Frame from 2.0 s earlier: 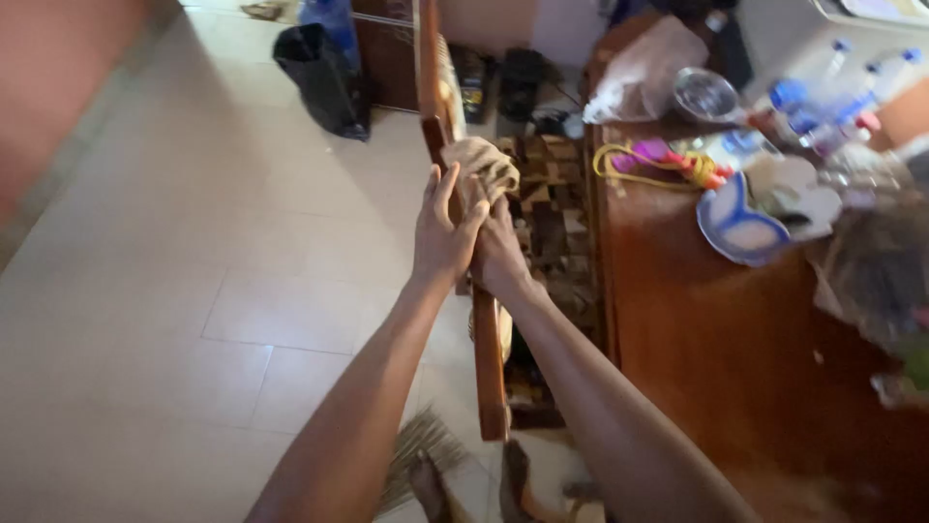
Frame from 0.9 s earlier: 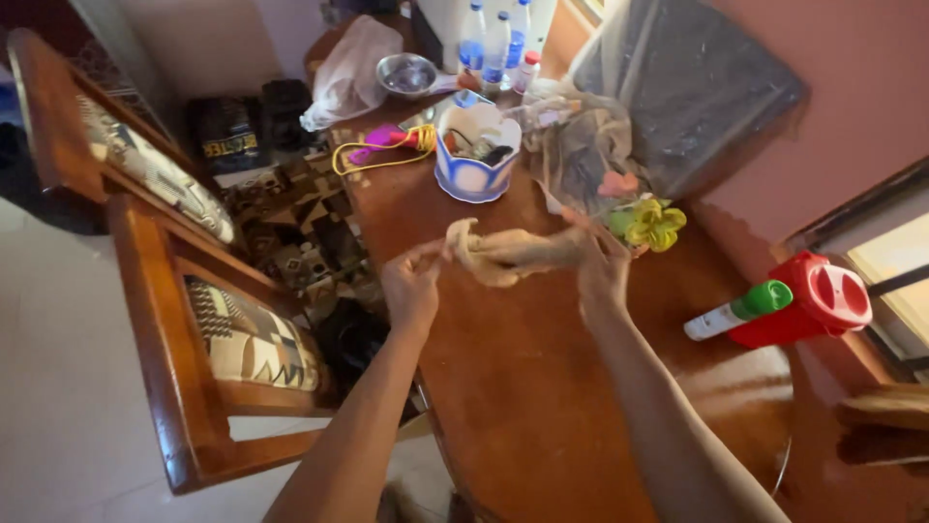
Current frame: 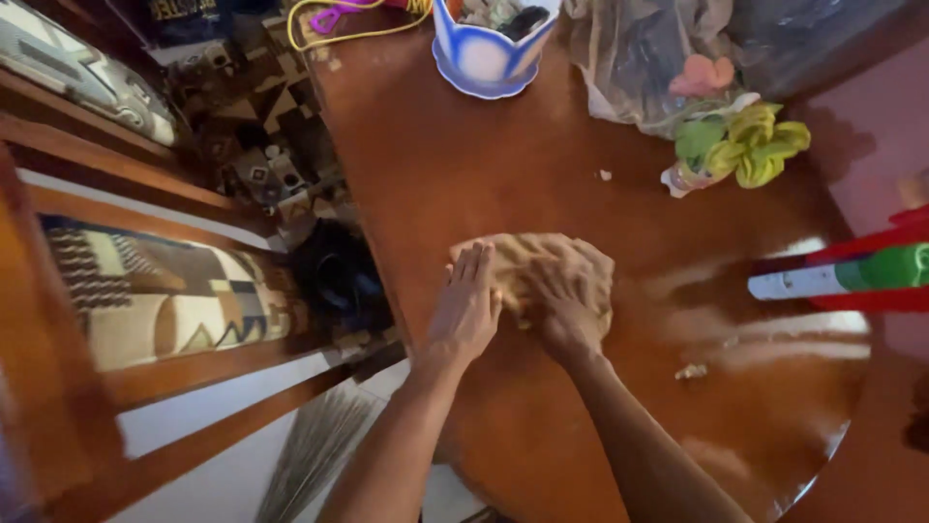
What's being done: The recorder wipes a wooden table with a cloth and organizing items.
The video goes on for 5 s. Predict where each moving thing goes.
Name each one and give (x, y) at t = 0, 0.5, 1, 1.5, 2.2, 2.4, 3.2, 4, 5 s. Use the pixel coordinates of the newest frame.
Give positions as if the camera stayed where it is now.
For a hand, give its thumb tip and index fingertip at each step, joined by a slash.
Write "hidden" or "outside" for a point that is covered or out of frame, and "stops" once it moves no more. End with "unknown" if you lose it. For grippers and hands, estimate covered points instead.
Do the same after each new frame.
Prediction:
tan cleaning cloth: (534, 276) (548, 280) (544, 273) (540, 262) (543, 218) (612, 210) (528, 214) (565, 198) (561, 195)
left hand: (499, 291)/(485, 247) (499, 292)/(492, 260) (505, 283)/(496, 244) (499, 277)/(491, 239) (503, 244)/(492, 212) (502, 243)/(493, 209) (496, 249)/(492, 214) (499, 243)/(493, 211) (507, 250)/(497, 216)
right hand: (528, 316)/(521, 281) (574, 290)/(574, 260) (570, 267)/(571, 234) (525, 299)/(534, 267) (556, 239)/(547, 208) (585, 223)/(593, 192) (525, 236)/(521, 206) (550, 219)/(557, 191) (561, 223)/(558, 197)

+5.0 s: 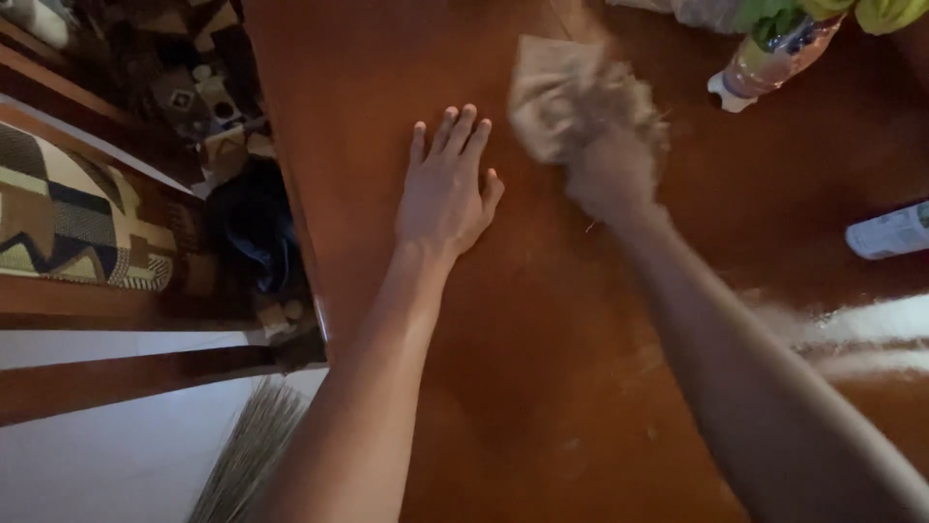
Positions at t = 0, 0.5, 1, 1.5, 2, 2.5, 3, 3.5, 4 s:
tan cleaning cloth: (578, 105) (580, 237) (669, 335) (658, 312) (738, 351) (727, 311) (734, 322) (683, 326) (675, 332)
left hand: (490, 170)/(480, 118) (532, 253)/(512, 199) (578, 356)/(554, 282) (572, 355)/(556, 278) (625, 376)/(622, 305) (622, 388)/(621, 323) (611, 363)/(612, 298) (614, 354)/(603, 278) (579, 370)/(578, 291)
right hand: (575, 147)/(573, 110) (591, 277)/(580, 239) (672, 361)/(671, 312) (693, 361)/(690, 333) (731, 395)/(731, 345) (733, 366)/(732, 334) (752, 365)/(758, 343) (702, 367)/(693, 342) (728, 357)/(702, 370)

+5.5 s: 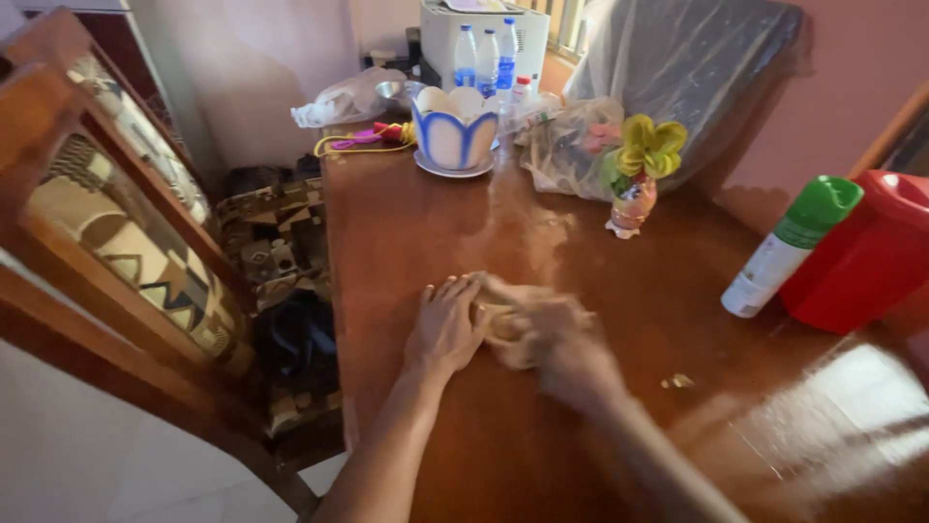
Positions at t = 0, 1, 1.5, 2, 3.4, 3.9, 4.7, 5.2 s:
tan cleaning cloth: (520, 320) (525, 315) (554, 301) (609, 333) (606, 292) (612, 293) (616, 308) (619, 309)
left hand: (484, 311)/(471, 279) (480, 314)/(471, 288) (468, 310)/(466, 278) (462, 309)/(459, 268) (476, 308)/(474, 282) (483, 309)/(478, 281) (534, 328)/(528, 292) (532, 328)/(525, 293)
right hand: (541, 339)/(538, 321) (546, 340)/(539, 310) (543, 326)/(549, 320) (662, 257)/(643, 273) (611, 281)/(581, 287) (612, 290)/(578, 281) (597, 336)/(596, 320) (596, 333)/(600, 316)

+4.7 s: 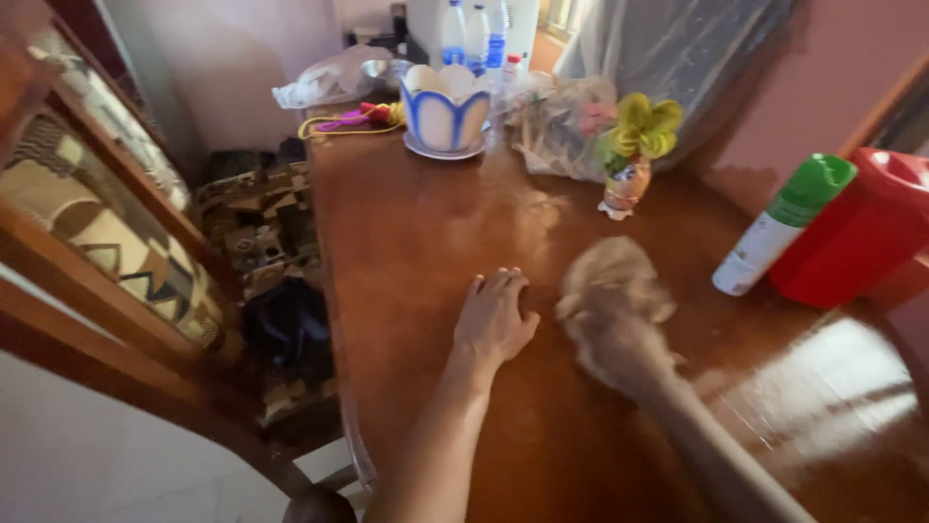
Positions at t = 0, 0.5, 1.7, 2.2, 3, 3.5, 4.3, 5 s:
tan cleaning cloth: (613, 291) (616, 291) (628, 317) (633, 319) (607, 342) (607, 342) (625, 324) (624, 327)
white spray can with green cap: (781, 225) (781, 225) (781, 225) (746, 225) (647, 286) (636, 273) (684, 230) (732, 244)
left hand: (530, 311)/(524, 275) (528, 311)/(520, 276) (604, 297)/(600, 252) (644, 289)/(641, 233) (495, 265)/(485, 235) (461, 291)/(458, 250) (595, 272)/(591, 213) (634, 305)/(629, 235)
right hand: (592, 318)/(591, 302) (591, 315)/(596, 298) (765, 244)/(844, 231) (727, 237)/(754, 211) (583, 296)/(556, 261) (573, 288)/(538, 274) (654, 216)/(700, 157) (707, 230)/(807, 186)

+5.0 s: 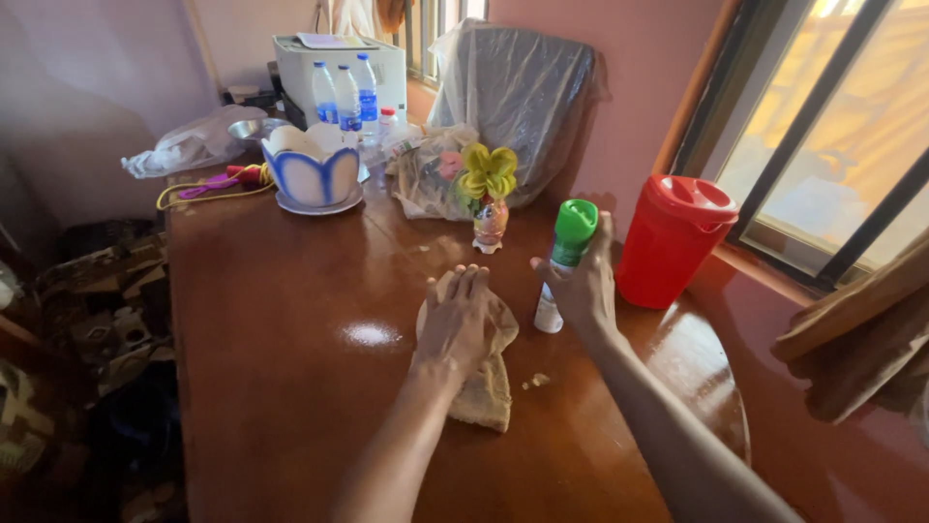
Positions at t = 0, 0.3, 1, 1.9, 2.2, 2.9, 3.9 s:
tan cleaning cloth: (479, 356) (454, 352) (397, 332) (431, 321) (330, 377) (345, 374) (377, 337)
left hand: (494, 333)/(480, 269) (406, 338)/(393, 290) (327, 333)/(303, 293) (323, 327)/(304, 291) (325, 325)/(304, 289) (322, 329)/(305, 292) (406, 346)/(393, 316)
right hand: (539, 257)/(603, 213) (463, 308)/(479, 281) (395, 345)/(384, 329) (415, 290)/(393, 297) (362, 310)/(351, 304) (387, 322)/(376, 300) (461, 319)/(462, 302)

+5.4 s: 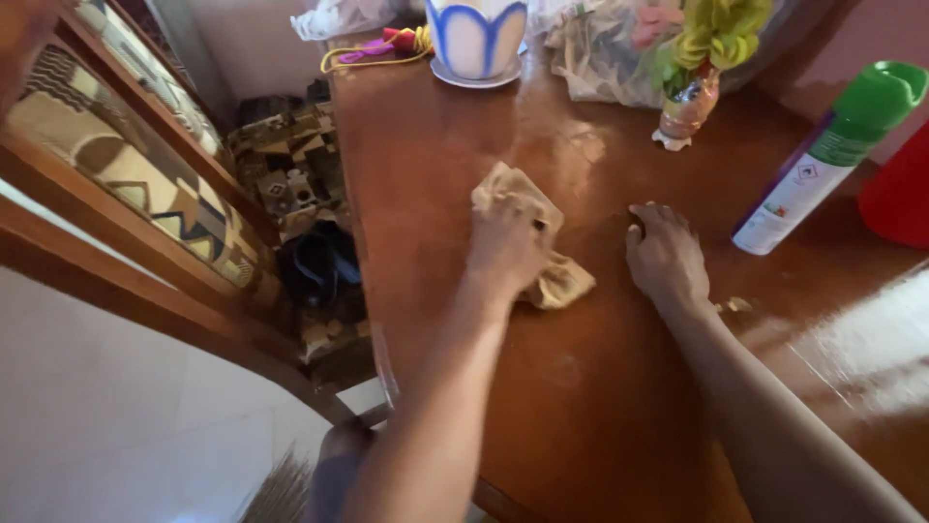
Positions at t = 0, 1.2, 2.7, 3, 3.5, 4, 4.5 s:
tan cleaning cloth: (528, 235) (525, 250) (481, 230) (537, 251) (550, 243) (503, 234) (480, 229)
left hand: (562, 236)/(545, 211) (548, 257)/(553, 230) (513, 240)/(508, 214) (544, 256)/(553, 238) (560, 249)/(566, 236) (512, 239)/(519, 215) (497, 238)/(499, 215)

